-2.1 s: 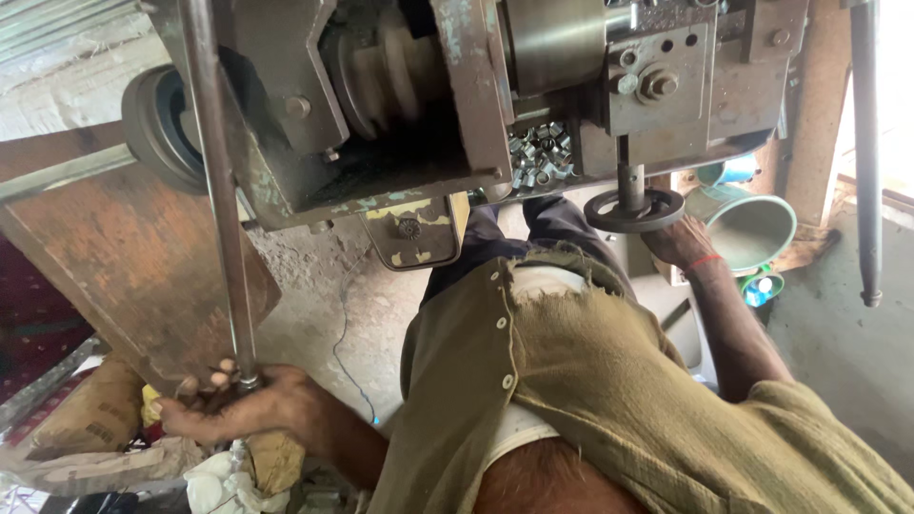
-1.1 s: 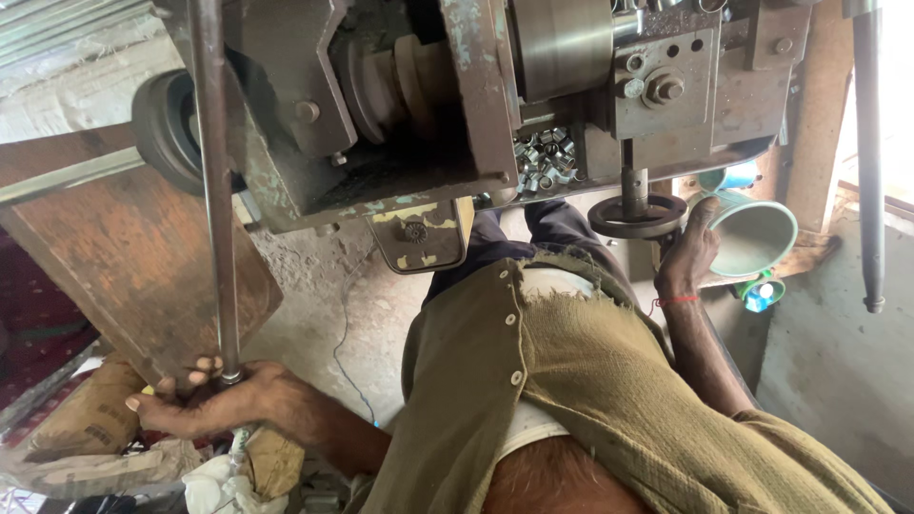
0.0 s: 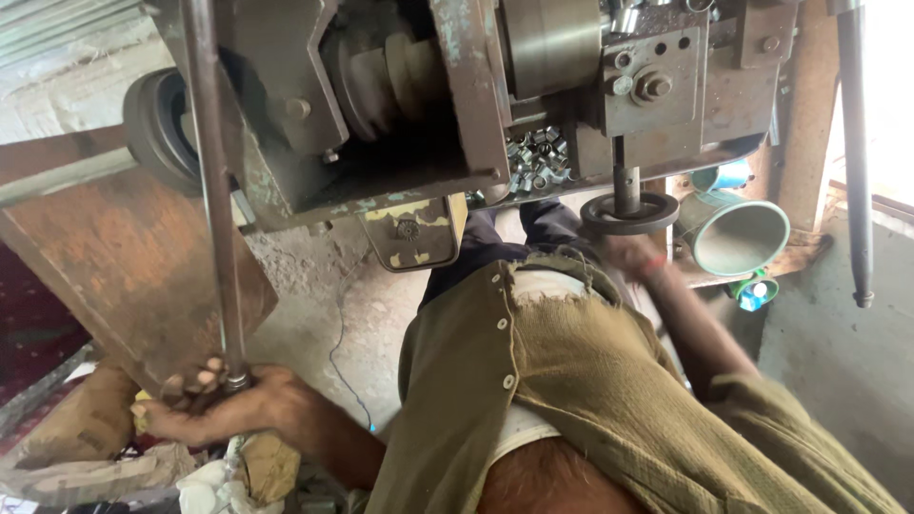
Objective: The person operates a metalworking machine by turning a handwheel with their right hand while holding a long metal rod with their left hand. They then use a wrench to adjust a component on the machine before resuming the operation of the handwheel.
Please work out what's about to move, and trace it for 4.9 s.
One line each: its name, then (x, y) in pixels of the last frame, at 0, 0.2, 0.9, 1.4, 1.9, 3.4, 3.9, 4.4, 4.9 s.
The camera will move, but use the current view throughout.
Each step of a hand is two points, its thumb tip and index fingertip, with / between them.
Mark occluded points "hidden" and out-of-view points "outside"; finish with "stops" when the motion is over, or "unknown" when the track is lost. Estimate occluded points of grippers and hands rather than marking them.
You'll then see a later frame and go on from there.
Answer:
left hand: (144, 410)/(176, 385) (149, 411)/(169, 392) (125, 414)/(159, 388) stops
right hand: (583, 229)/(588, 236) (622, 222)/(607, 222) (665, 211)/(632, 228) (711, 204)/(663, 239) (609, 219)/(606, 222) (710, 201)/(656, 208) (667, 213)/(638, 237) (641, 247)/(626, 254) (589, 235)/(581, 233)

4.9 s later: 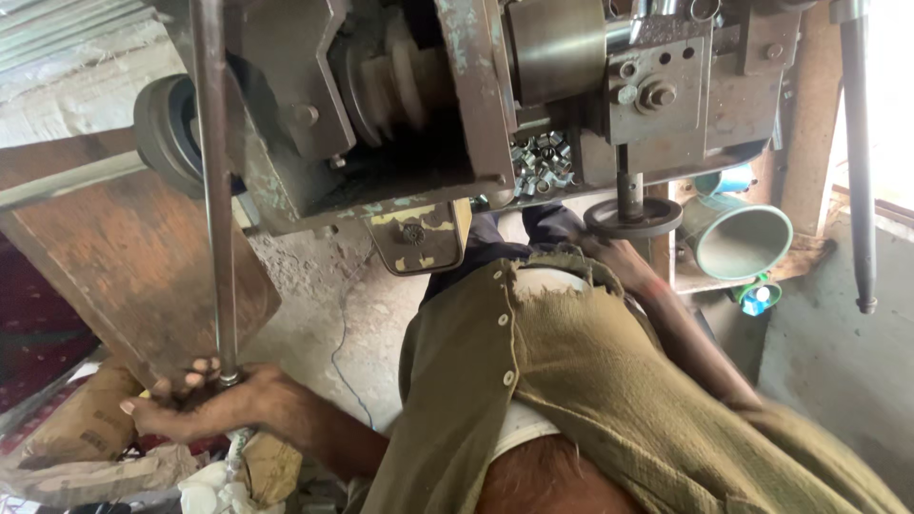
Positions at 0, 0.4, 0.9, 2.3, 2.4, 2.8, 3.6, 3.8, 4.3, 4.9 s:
left hand: (132, 412)/(163, 385) (128, 410)/(160, 388) (128, 406)/(164, 386) (128, 406)/(166, 385) (125, 410)/(161, 392) (125, 408)/(155, 393) (133, 403)/(162, 386) (129, 407)/(162, 385) (149, 414)/(181, 393) (127, 408)/(157, 391)
right hand: (590, 236)/(583, 235) (599, 248)/(599, 245) (714, 205)/(659, 229) (583, 234)/(584, 225) (629, 250)/(628, 231) (629, 222)/(615, 219) (644, 233)/(631, 251) (594, 225)/(598, 226) (631, 224)/(615, 219) (585, 240)/(589, 238)

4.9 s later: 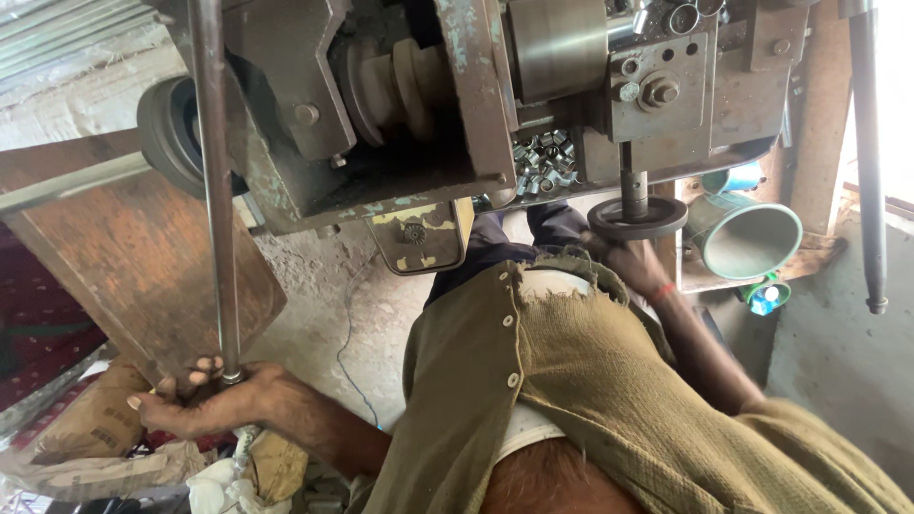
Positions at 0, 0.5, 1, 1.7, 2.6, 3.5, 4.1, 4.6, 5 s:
left hand: (133, 404)/(163, 388) (136, 404)/(166, 388) (142, 401)/(171, 385) (155, 411)/(189, 391) (138, 403)/(174, 385) (139, 399)/(172, 382) (161, 414)/(179, 386) (132, 407)/(167, 389) (141, 404)/(174, 386)
right hand: (590, 239)/(594, 237) (721, 206)/(665, 210) (645, 228)/(635, 254) (629, 223)/(622, 212) (702, 206)/(661, 211) (603, 221)/(604, 233) (635, 221)/(629, 220) (607, 225)/(603, 218) (718, 208)/(664, 221)

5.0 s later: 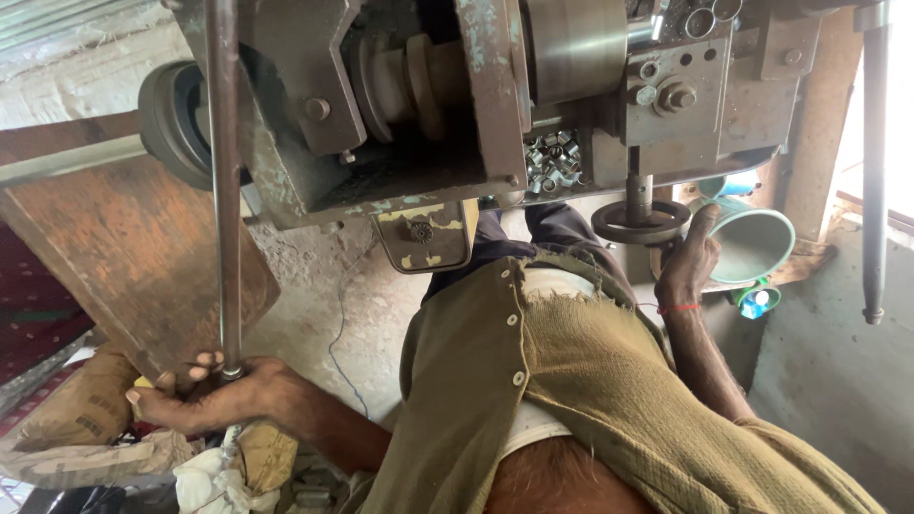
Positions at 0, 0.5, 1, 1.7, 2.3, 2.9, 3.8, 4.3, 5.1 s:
right hand: (719, 212)/(664, 223) (679, 225)/(649, 235) (627, 247)/(611, 249) (652, 224)/(652, 206) (723, 211)/(664, 217) (596, 237)/(603, 242) (598, 248)/(598, 233) (672, 223)/(650, 247) (655, 227)/(639, 243)

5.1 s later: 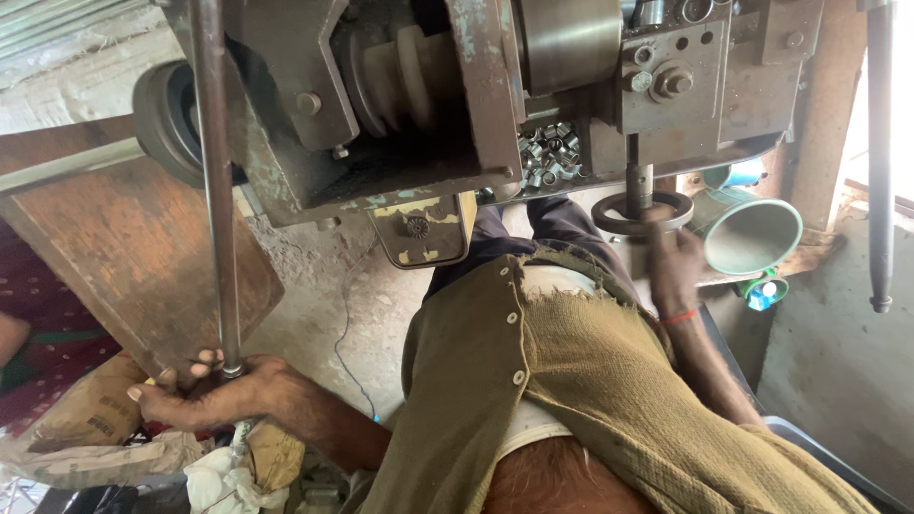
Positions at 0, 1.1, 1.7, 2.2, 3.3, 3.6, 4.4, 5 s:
right hand: (657, 219)/(641, 236) (649, 237)/(642, 225) (721, 203)/(666, 213) (704, 200)/(670, 238) (630, 238)/(623, 226) (603, 224)/(600, 222) (716, 192)/(675, 223) (624, 250)/(617, 251)

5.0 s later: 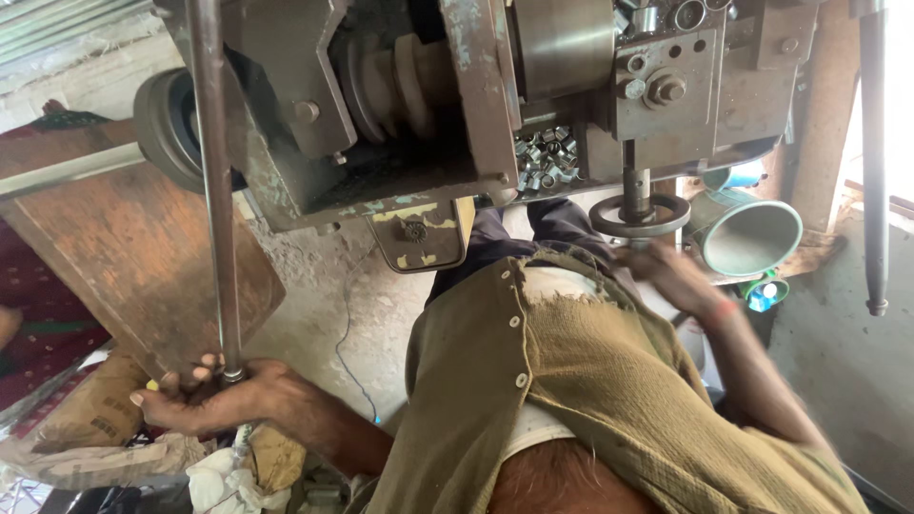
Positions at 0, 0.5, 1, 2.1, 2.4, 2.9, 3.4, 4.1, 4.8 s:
right hand: (627, 256)/(620, 256) (602, 244)/(597, 250) (657, 227)/(637, 250) (625, 221)/(622, 229) (620, 245)/(606, 258) (613, 246)/(606, 233) (673, 217)/(645, 230) (707, 205)/(665, 240) (625, 235)/(610, 228)

